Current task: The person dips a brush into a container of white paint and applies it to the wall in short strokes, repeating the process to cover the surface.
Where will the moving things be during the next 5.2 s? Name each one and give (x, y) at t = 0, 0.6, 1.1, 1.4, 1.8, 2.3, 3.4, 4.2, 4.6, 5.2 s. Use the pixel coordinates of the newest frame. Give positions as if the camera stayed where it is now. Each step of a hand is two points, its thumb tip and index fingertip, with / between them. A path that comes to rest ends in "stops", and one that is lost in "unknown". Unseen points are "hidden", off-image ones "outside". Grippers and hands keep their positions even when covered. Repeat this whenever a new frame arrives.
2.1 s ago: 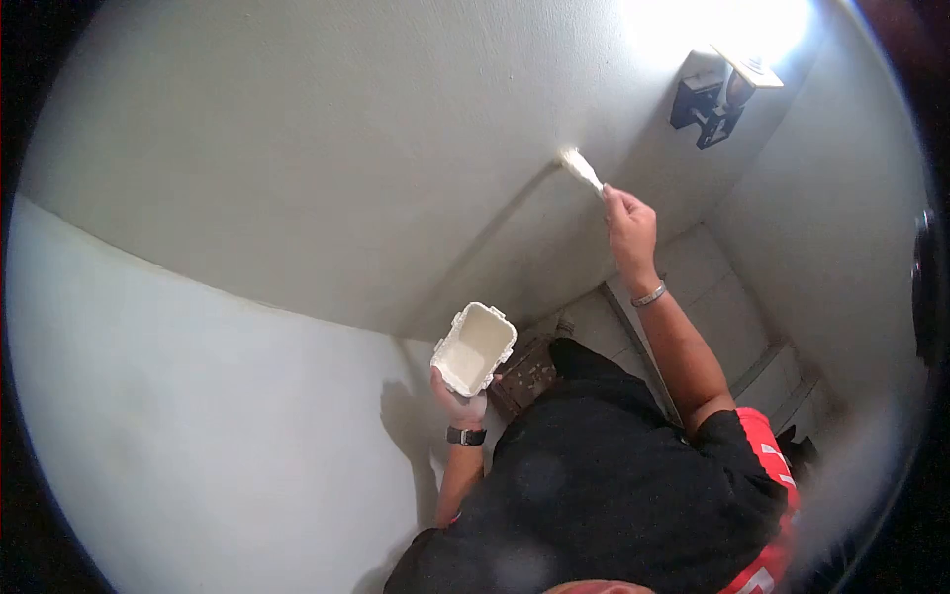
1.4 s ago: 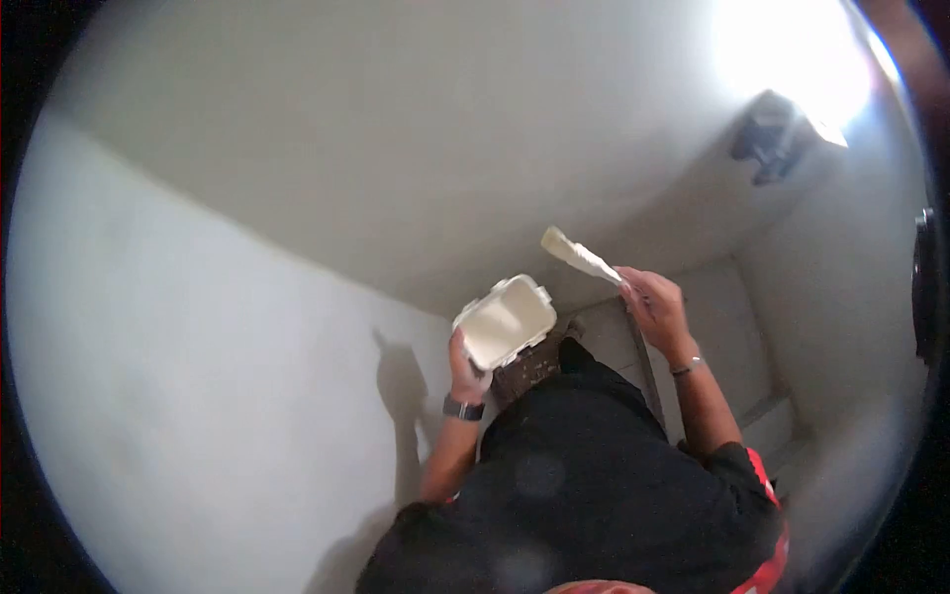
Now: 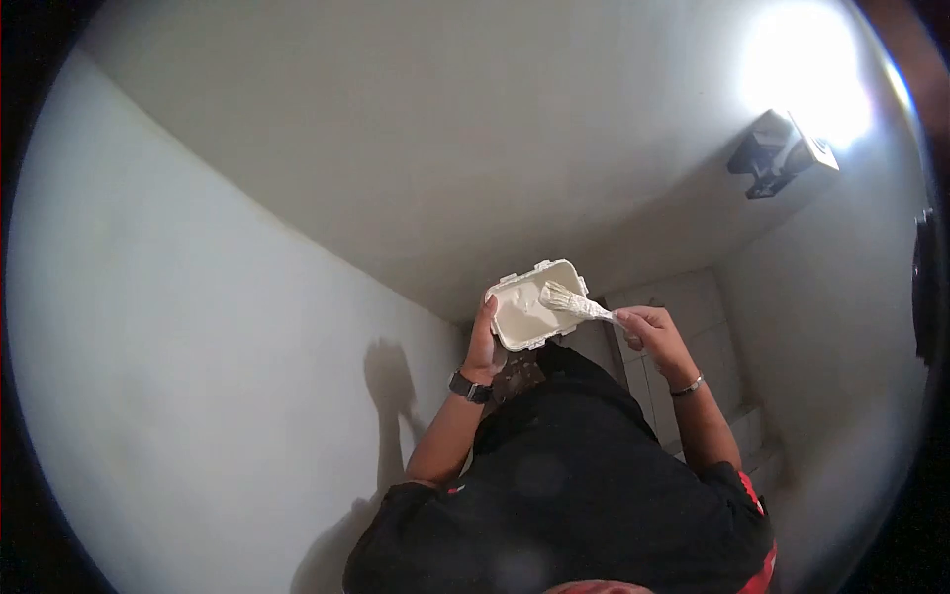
white paintbrush: (580, 306) (685, 280) (742, 222) (719, 249) (741, 211) (711, 241) (751, 206) (731, 230) (706, 238) (746, 202)
right hand: (625, 313)/(616, 320) (694, 312)/(685, 310) (751, 265)/(741, 258) (732, 274)/(726, 273) (756, 256)/(742, 247) (724, 264)/(716, 261) (761, 244)/(749, 238) (742, 258)/(732, 259) (717, 271)/(709, 268) (762, 253)/(748, 243)

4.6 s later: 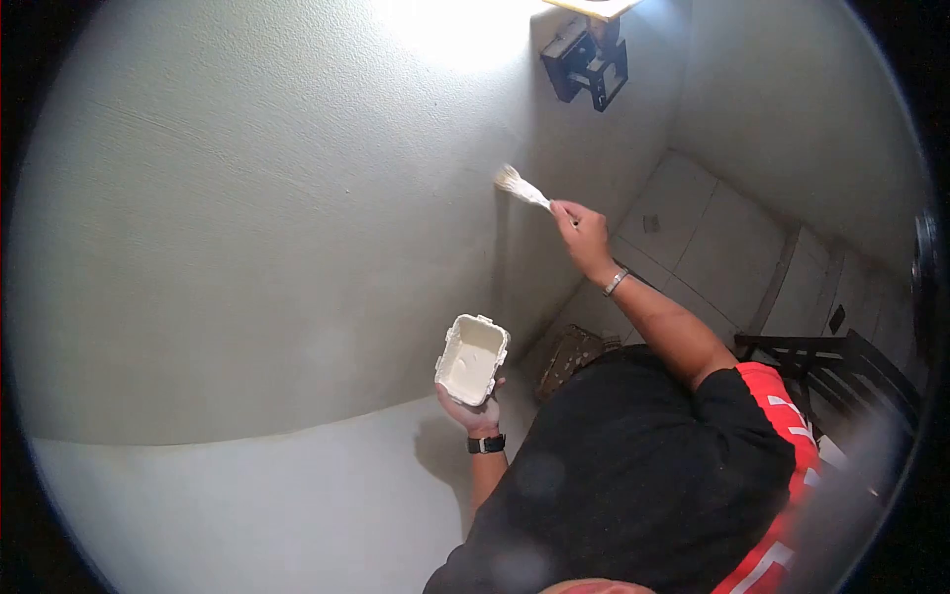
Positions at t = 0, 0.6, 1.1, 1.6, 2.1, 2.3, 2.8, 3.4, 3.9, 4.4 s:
white paintbrush: (528, 193) (478, 174) (523, 266) (457, 352) (463, 347) (462, 356) (454, 372) (468, 351) (491, 347) (473, 385)
left hand: (437, 386)/(449, 358) (434, 386)/(449, 355) (434, 385)/(450, 354) (417, 388)/(436, 354) (419, 385)/(435, 356) (426, 381)/(438, 354) stops
right hand: (560, 206)/(559, 205) (528, 190)/(523, 188) (560, 270)/(556, 267) (505, 331)/(476, 325) (513, 326)/(481, 328) (514, 323)/(482, 336) (497, 345)/(465, 353) (499, 333)/(485, 329) (540, 358)/(524, 338) (529, 396)/(487, 399)

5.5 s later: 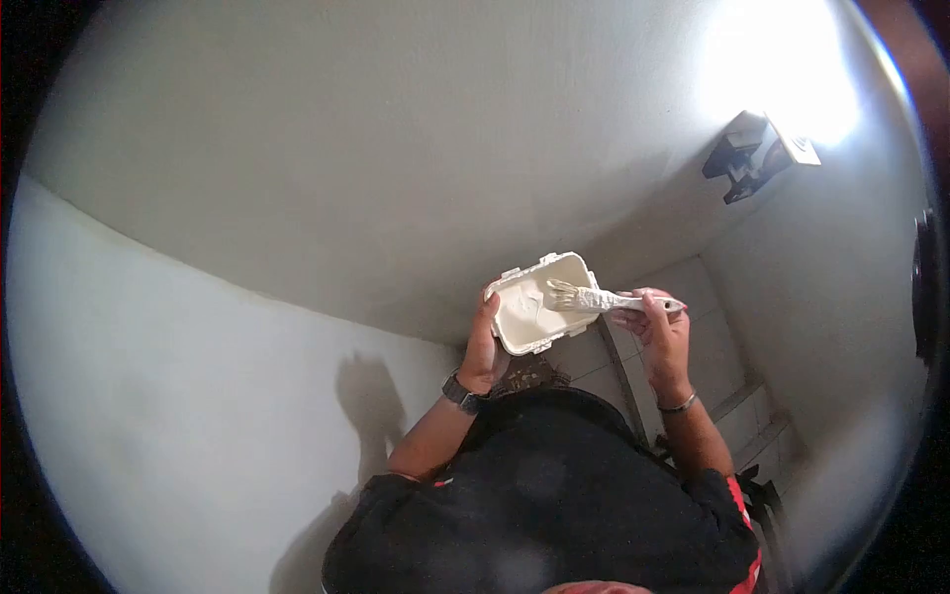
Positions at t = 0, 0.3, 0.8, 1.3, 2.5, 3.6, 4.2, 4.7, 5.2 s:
white paintbrush: (598, 300) (585, 320) (619, 317) (699, 273) (767, 178) (827, 98) (723, 209) (757, 162) (750, 171)
left hand: (490, 292)/(517, 277) (498, 292)/(520, 279) (491, 289)/(527, 277) (491, 296)/(527, 279) (502, 295)/(537, 286) (500, 299)/(532, 280) (500, 298)/(533, 281) (500, 292)/(537, 278) (492, 289)/(528, 276)
right hand: (653, 297)/(639, 294) (617, 350)/(618, 334) (672, 333)/(657, 326) (731, 323)/(721, 305) (791, 204)/(784, 193) (848, 150)/(834, 132) (745, 226)/(736, 221) (781, 200)/(772, 190) (770, 196)/(763, 191)

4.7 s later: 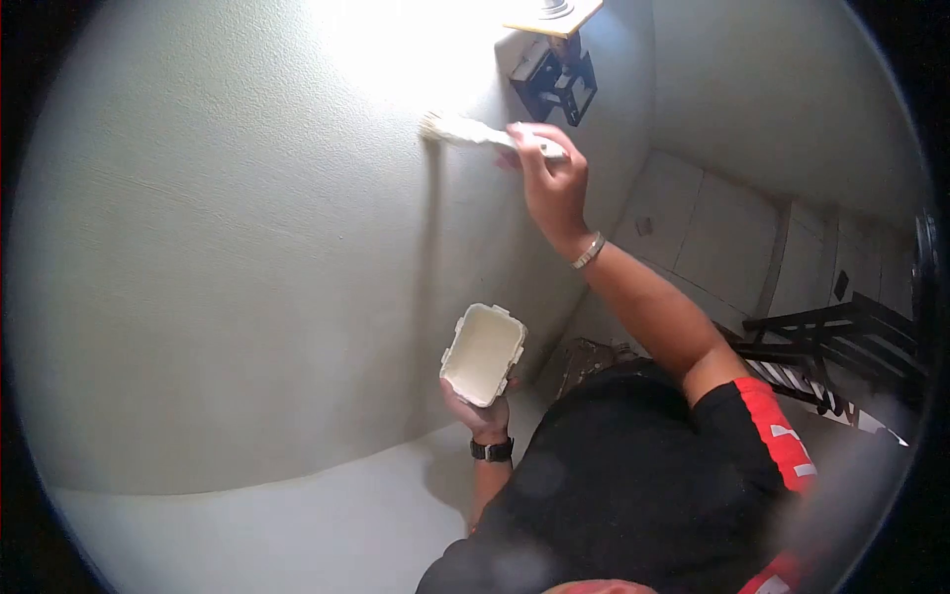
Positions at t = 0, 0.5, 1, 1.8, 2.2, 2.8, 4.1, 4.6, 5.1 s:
white paintbrush: (478, 134) (493, 136) (524, 167) (518, 158) (530, 167) (503, 137) (546, 208) (473, 358) (462, 369)
left hand: (440, 380)/(458, 347) (439, 380)/(457, 347) (442, 381)/(462, 351) (444, 378)/(463, 346) (442, 379)/(462, 348) (438, 378)/(459, 346) (435, 373)/(458, 345) (438, 355)/(461, 334) (436, 355)/(458, 337)
right hand: (522, 132)/(515, 130) (524, 131)/(520, 131) (553, 163)/(551, 164) (552, 159)/(546, 157) (552, 158)/(548, 163) (539, 143)/(537, 141) (583, 208)/(577, 204) (520, 369)/(495, 360) (506, 372)/(483, 371)

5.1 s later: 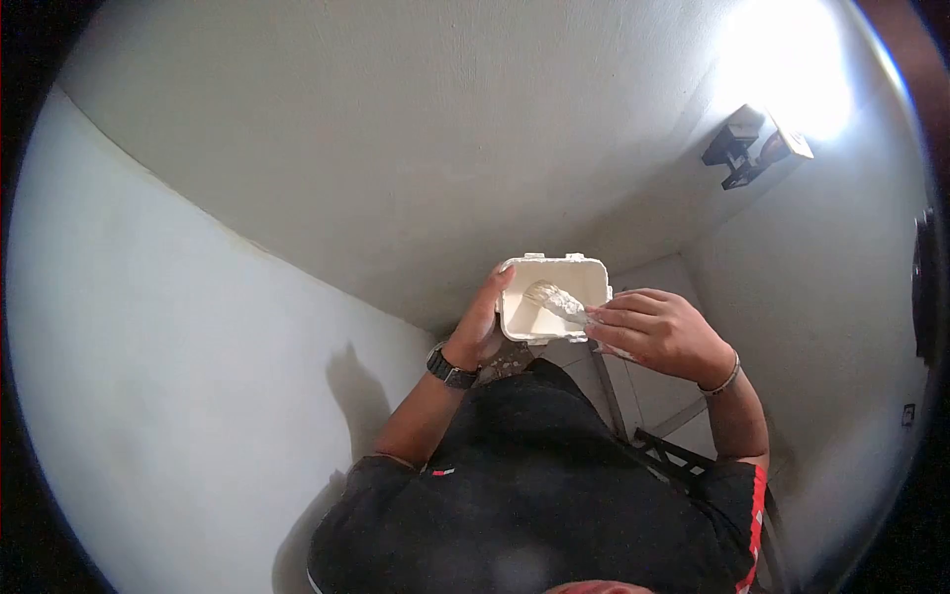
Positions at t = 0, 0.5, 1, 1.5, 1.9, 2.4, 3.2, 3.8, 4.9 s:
white paintbrush: (568, 307) (615, 301) (641, 296) (743, 162) (739, 157) (736, 156) (717, 188) (723, 174) (732, 207)
white plastic paint container: (554, 298) (555, 299) (560, 302) (568, 297) (567, 298) (567, 298) (573, 299) (569, 297) (577, 306)
left hand: (512, 266)/(536, 264) (509, 274)/(535, 266) (509, 290)/(540, 268) (519, 294)/(549, 271) (519, 289)/(548, 270) (516, 285)/(548, 268) (524, 290)/(559, 276) stops
right hand: (617, 345)/(600, 328) (655, 326)/(646, 311) (682, 331)/(666, 316) (772, 214)/(758, 191) (767, 213)/(752, 193) (765, 188)/(750, 174) (742, 211)/(728, 201) (745, 209)/(732, 196) (744, 234)/(732, 225)

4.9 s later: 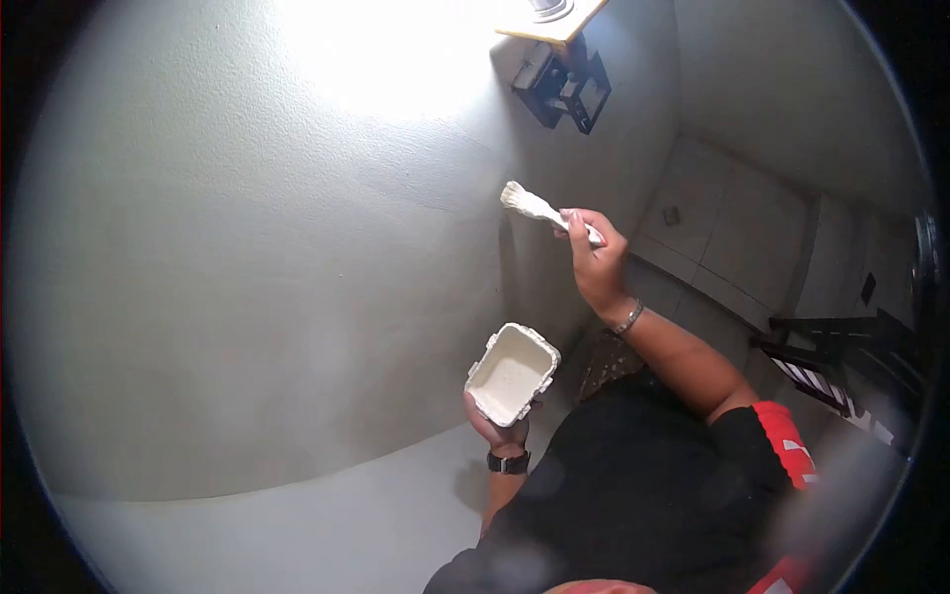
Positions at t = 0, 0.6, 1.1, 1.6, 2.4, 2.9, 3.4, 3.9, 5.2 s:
white paintbrush: (542, 209) (479, 189) (484, 186) (525, 208) (499, 193) (458, 141) (560, 198) (472, 151) (496, 394)
right hand: (570, 218)/(562, 216) (518, 204)/(511, 200) (518, 193)/(509, 191) (557, 217)/(549, 212) (537, 200)/(530, 197) (496, 134)/(485, 134) (578, 193)/(575, 194) (524, 154)/(511, 149) (534, 397)/(515, 392)

